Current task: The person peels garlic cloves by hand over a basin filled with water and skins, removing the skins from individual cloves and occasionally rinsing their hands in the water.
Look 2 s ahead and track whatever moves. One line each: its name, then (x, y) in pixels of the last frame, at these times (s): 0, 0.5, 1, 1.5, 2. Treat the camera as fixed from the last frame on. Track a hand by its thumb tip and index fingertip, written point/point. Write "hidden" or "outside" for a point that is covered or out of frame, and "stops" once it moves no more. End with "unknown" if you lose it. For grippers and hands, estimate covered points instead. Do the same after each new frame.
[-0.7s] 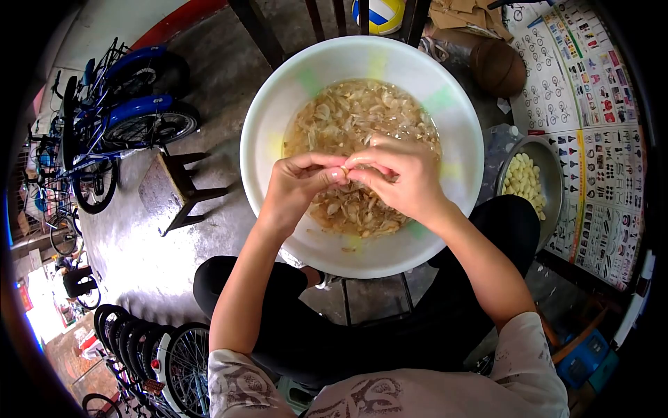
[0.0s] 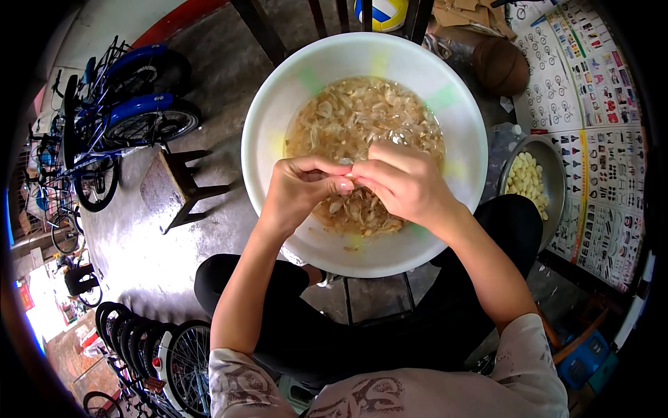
garlic clove: (349, 176) (348, 184) (345, 165) stops
left hand: (346, 182)/(346, 172) (348, 189)/(349, 179) (338, 169)/(340, 166) (334, 160)/(344, 151) (340, 166)/(346, 152)
right hand: (360, 181)/(362, 172) (361, 189)/(360, 180) (356, 177)/(362, 171) (371, 163)/(374, 159) (365, 167)/(362, 159)

